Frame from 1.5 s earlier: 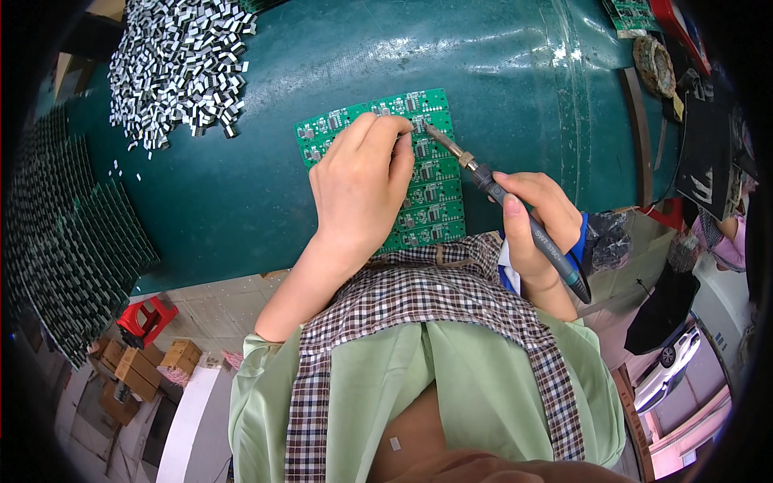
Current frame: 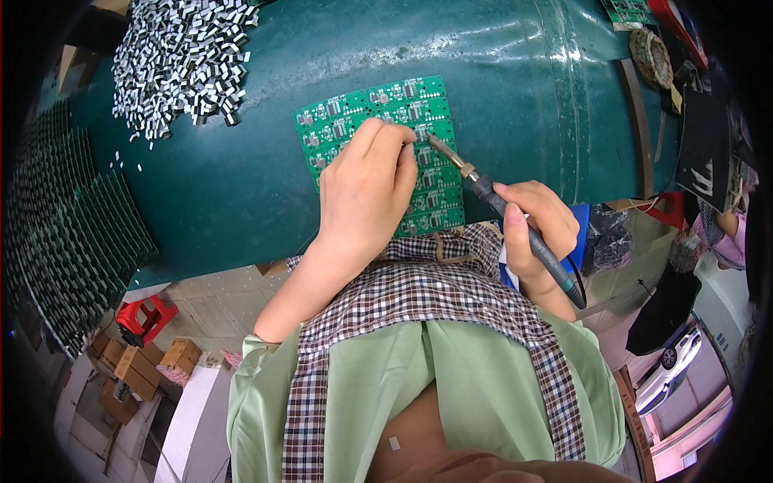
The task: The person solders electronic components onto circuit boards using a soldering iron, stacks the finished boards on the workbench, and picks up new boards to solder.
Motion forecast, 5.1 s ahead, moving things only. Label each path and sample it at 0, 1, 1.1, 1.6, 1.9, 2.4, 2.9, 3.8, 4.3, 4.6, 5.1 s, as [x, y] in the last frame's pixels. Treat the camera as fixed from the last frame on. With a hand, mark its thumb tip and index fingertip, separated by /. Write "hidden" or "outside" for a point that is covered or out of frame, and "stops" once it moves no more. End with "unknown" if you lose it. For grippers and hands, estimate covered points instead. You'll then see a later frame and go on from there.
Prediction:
soldering iron: [505, 210] [508, 228] [508, 228] [510, 234] [503, 232] [502, 234] [511, 226] [506, 245] [501, 246] [504, 245] [498, 248]
thin solder wire: [417, 140] [420, 160] [419, 161] [417, 168] [417, 162] [408, 175] [409, 175] [416, 180] [419, 176] [414, 179] [423, 177]
left hand: [404, 151]/[405, 143] [407, 170]/[408, 162] [407, 170]/[409, 161] [408, 173]/[406, 167] [405, 170]/[407, 164] [397, 182]/[398, 176] [396, 184]/[397, 178] [404, 188]/[405, 182] [408, 186]/[409, 179] [409, 186]/[408, 178] [418, 185]/[414, 180]
right hand: [504, 205]/[502, 189] [506, 222]/[505, 206] [506, 223]/[505, 206] [511, 230]/[510, 213] [502, 226]/[500, 212] [499, 227]/[499, 211] [508, 224]/[511, 207] [505, 237]/[506, 225] [501, 241]/[502, 227] [504, 240]/[503, 224] [498, 244]/[498, 229]

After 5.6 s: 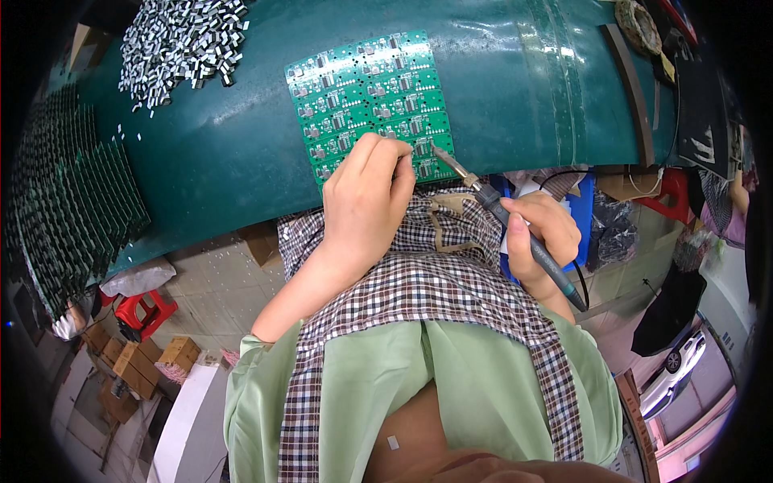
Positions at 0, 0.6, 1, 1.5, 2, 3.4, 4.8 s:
soldering iron: [507, 219] [500, 224] [507, 226] [506, 237] [503, 236] [472, 150] [460, 170]
thin solder wire: [414, 149] [421, 150] [417, 159] [418, 170] [421, 166] [318, 98] [343, 105]
left hand: [402, 162]/[401, 155] [410, 164]/[411, 157] [405, 168]/[408, 160] [408, 179]/[410, 173] [411, 177]/[414, 168] [322, 94]/[316, 92] [340, 110]/[334, 104]
right hand: [506, 214]/[509, 201] [497, 217]/[499, 205] [506, 221]/[508, 209] [505, 231]/[509, 221] [498, 229]/[503, 218] [470, 149]/[473, 119] [456, 167]/[453, 143]

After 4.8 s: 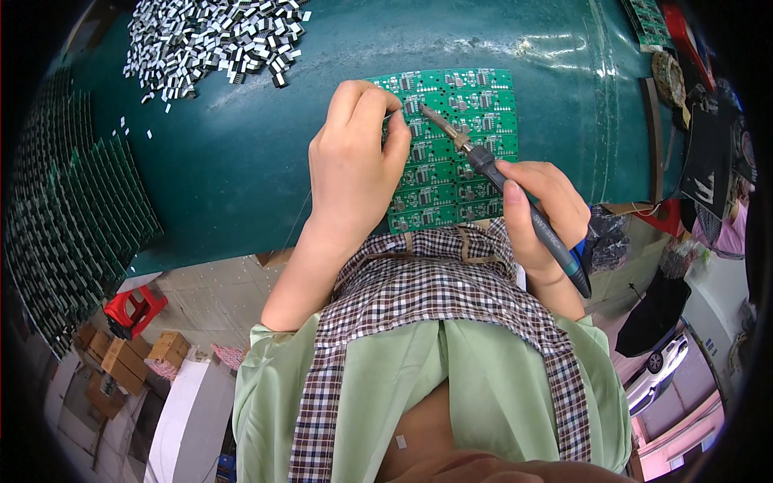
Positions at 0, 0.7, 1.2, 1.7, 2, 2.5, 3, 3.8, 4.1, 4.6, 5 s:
soldering iron: [508, 187] [502, 195] [508, 205] [498, 207] [507, 218] [499, 218] [507, 228] [491, 234] [497, 240] [489, 236] [497, 246]
thin solder wire: [399, 111] [414, 113] [406, 129] [413, 127] [402, 142] [410, 144] [407, 161] [417, 160] [407, 174] [411, 169] [417, 174]
left hand: [394, 116]/[391, 109] [401, 121]/[399, 113] [396, 136]/[398, 127] [400, 137]/[401, 126] [396, 149]/[397, 142] [400, 151]/[400, 145] [401, 163]/[400, 157] [404, 171]/[404, 165] [398, 182]/[396, 176] [403, 182]/[404, 174] [402, 183]/[403, 180]
right hand: [504, 184]/[506, 164] [496, 193]/[500, 173] [504, 199]/[507, 182] [492, 204]/[496, 186] [504, 215]/[507, 198] [496, 215]/[500, 201] [505, 226]/[508, 212] [490, 232]/[493, 218] [500, 240]/[501, 226] [489, 235]/[489, 221] [496, 245]/[497, 232]

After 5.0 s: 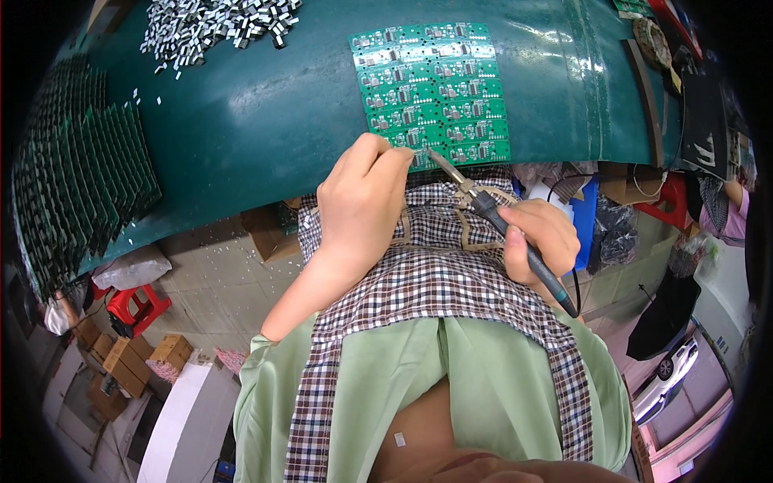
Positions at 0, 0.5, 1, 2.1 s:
soldering iron: [504, 226] [498, 226] [505, 236] outside
green circuit board panel: [431, 94] [431, 94] [431, 94] [21, 240]
thin solder wire: [415, 152] [415, 159] [418, 169] hidden
left hand: [399, 162]/[400, 158] [405, 169]/[407, 160] [408, 170]/[406, 163] [31, 308]/[24, 279]
right hand: [503, 225]/[503, 210] [500, 226]/[498, 212] [511, 235]/[512, 217] outside

